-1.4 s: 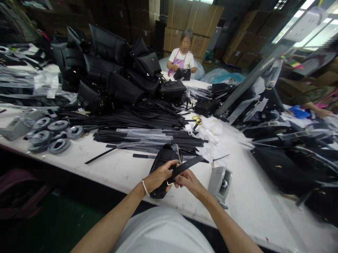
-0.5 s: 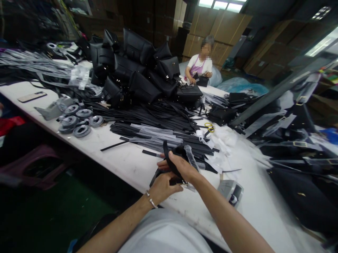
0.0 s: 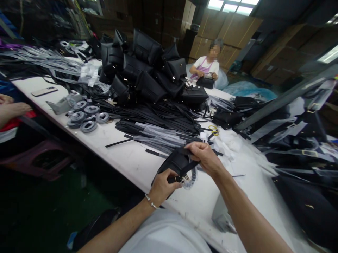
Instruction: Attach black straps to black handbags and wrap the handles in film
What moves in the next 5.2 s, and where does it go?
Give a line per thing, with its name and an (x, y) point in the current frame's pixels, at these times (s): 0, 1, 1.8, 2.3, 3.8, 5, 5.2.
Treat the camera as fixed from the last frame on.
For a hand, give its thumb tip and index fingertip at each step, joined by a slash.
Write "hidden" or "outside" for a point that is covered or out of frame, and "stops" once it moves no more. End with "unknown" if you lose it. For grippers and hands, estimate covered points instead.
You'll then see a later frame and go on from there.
black strap: (188, 164) (179, 181) (176, 179) (158, 182) (167, 186) (178, 180) (175, 181)
left hand: (180, 184)/(178, 178) (183, 189)/(180, 180) (170, 178)/(167, 179) (132, 181)/(127, 186) (164, 185)/(161, 184) (163, 186)/(167, 181) (160, 183)/(162, 176)
right hand: (190, 145)/(185, 150) (185, 179)/(187, 185) (177, 183)/(177, 178) (184, 185)/(185, 179) (166, 196)/(164, 184) (184, 169)/(185, 172) (175, 172)/(176, 177)

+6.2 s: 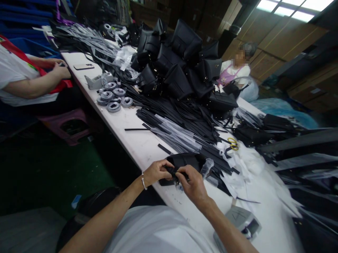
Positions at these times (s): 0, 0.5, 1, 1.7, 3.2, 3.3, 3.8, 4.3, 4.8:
black strap: (175, 173) (175, 174) (174, 177) (172, 174) (182, 198) (182, 198) (185, 184) (181, 172) (164, 176)
left hand: (172, 177)/(174, 168) (174, 178)/(174, 172) (175, 181)/(176, 174) (174, 179)/(175, 174) (175, 184)/(175, 178) (175, 184)/(175, 178) (168, 174)/(167, 175) (166, 169)/(162, 172) (149, 174)/(148, 173)
right hand: (179, 173)/(178, 175) (179, 175)/(178, 177) (178, 178)/(178, 180) (176, 177)/(173, 178) (176, 178)/(180, 182) (176, 178)/(179, 182) (184, 169)/(176, 173) unknown

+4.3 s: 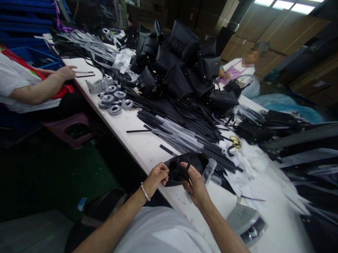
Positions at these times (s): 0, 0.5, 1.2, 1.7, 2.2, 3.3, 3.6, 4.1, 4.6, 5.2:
black strap: (183, 172) (166, 176) (181, 177) (177, 175) (179, 175) (181, 175) stops
left hand: (168, 170)/(164, 172) (152, 175)/(151, 174) (173, 179)/(172, 176) (175, 176)/(174, 177) (174, 175)/(177, 175) (177, 173)/(177, 174) stops

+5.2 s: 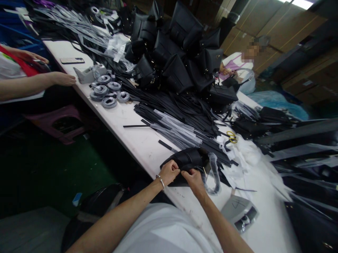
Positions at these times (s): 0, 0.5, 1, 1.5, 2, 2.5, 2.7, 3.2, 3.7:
black handbag: (183, 164) (183, 164) (188, 164) (192, 164) (195, 164) (195, 165) (197, 165) (196, 167) (218, 172)
black strap: (181, 169) (182, 170) (185, 172) (195, 171) (197, 172) (196, 172) (197, 172) (197, 177) (216, 169)
left hand: (178, 171)/(177, 170) (179, 170)/(177, 169) (181, 174)/(178, 173) (184, 173)/(181, 174) (183, 171)/(182, 173) (182, 170)/(183, 171) (182, 170)/(182, 172) (179, 177)/(177, 179) (203, 171)/(200, 170)
right hand: (183, 171)/(182, 173) (183, 170)/(183, 175) (185, 172)/(188, 181) (193, 169)/(190, 175) (190, 172)/(188, 175) (189, 174)/(187, 173) (190, 174)/(188, 176) (190, 176)/(186, 176) (211, 170)/(208, 173)

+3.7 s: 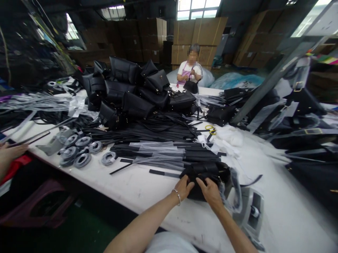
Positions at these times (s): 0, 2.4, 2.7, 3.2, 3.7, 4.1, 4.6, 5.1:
black handbag: (204, 179) (196, 169) stops
black strap: (195, 180) (178, 191) (178, 191) (178, 191) (178, 191) (178, 191) (178, 191) (171, 198)
translucent film strip: hidden (231, 154) (212, 177) (198, 198) outside (188, 189) (167, 177) (150, 188)
right hand: (197, 181)/(198, 184) (241, 152)/(240, 157) (221, 177)/(221, 181) (213, 201)/(217, 192) outside (194, 199)/(197, 196) unknown

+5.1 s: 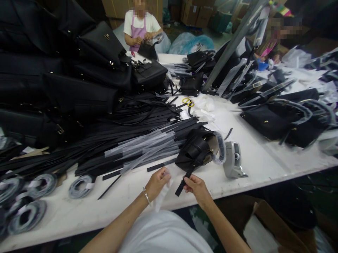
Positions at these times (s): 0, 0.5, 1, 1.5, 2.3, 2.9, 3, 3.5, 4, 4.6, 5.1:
black strap: (182, 184) (182, 175) (180, 175) (180, 176) (180, 183) (188, 171) (189, 172) (189, 167) (185, 180) (191, 168) (190, 167)
translucent film strip: (163, 193) (168, 187) (164, 189) (165, 189) (181, 181) (190, 168) (191, 169) (190, 168) (186, 181) (193, 168) (193, 165)
left hand: (171, 176)/(169, 179) (171, 184)/(169, 189) (168, 187)/(165, 192) (170, 189)/(167, 192) (181, 181)/(177, 185) (190, 167)/(189, 169) (190, 167)/(189, 170) (190, 174)/(193, 170) (178, 199)/(178, 202) (196, 169)/(194, 175) (196, 168)/(193, 172)
right hand: (185, 178)/(185, 180) (189, 171)/(190, 171) (187, 171)/(188, 170) (187, 172)/(187, 172) (188, 175)/(185, 174) (195, 167)/(193, 170) (195, 165)/(193, 170) (194, 164)/(193, 169) (193, 163)/(193, 169) (198, 166)/(195, 174) (253, 171)/(250, 172)

